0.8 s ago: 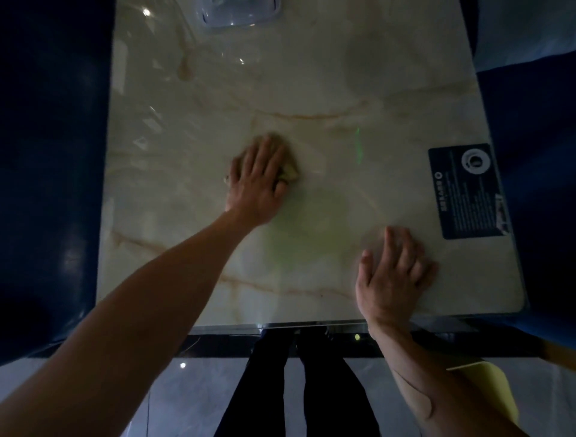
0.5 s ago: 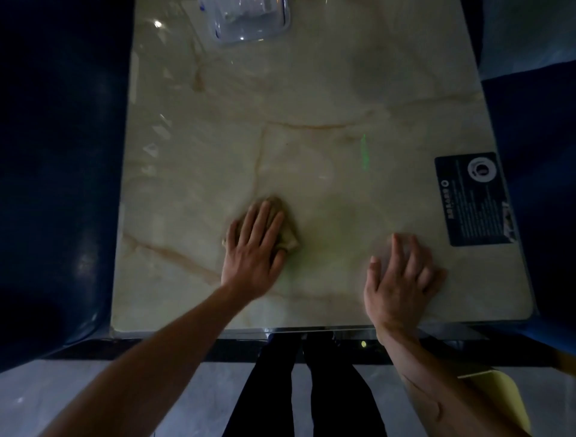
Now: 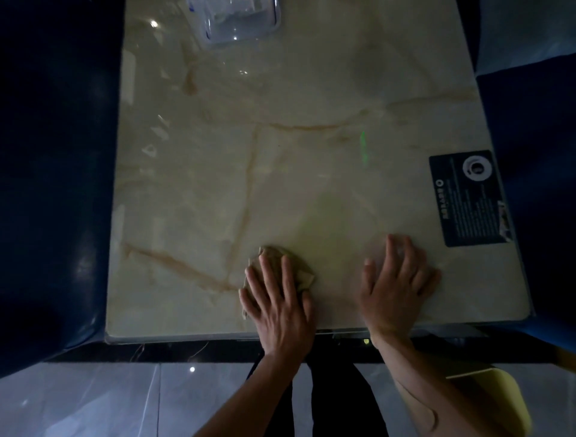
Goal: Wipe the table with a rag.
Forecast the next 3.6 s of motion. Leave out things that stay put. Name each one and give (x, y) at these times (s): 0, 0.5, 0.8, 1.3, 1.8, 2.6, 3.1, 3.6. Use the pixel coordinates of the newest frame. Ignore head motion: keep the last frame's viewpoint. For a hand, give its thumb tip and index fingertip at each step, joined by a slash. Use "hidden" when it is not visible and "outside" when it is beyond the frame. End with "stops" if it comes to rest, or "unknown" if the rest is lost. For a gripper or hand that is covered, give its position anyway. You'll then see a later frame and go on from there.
small yellow-green rag: (279, 279) (329, 151) (348, 240) (183, 273) (275, 284) (368, 235) (168, 286) (277, 260)
left hand: (304, 294)/(280, 259) (344, 173)/(349, 147) (343, 266)/(369, 238) (187, 294)/(183, 260) (301, 298)/(274, 266) (365, 264)/(391, 237) (194, 279)/(167, 261) (299, 280)/(294, 242)
right hand: (375, 260)/(398, 240) (378, 264)/(398, 240) (390, 262)/(410, 240) (388, 264)/(401, 243) (402, 268)/(409, 241) (427, 279)/(461, 258) (408, 279)/(454, 257) (404, 285)/(449, 258)

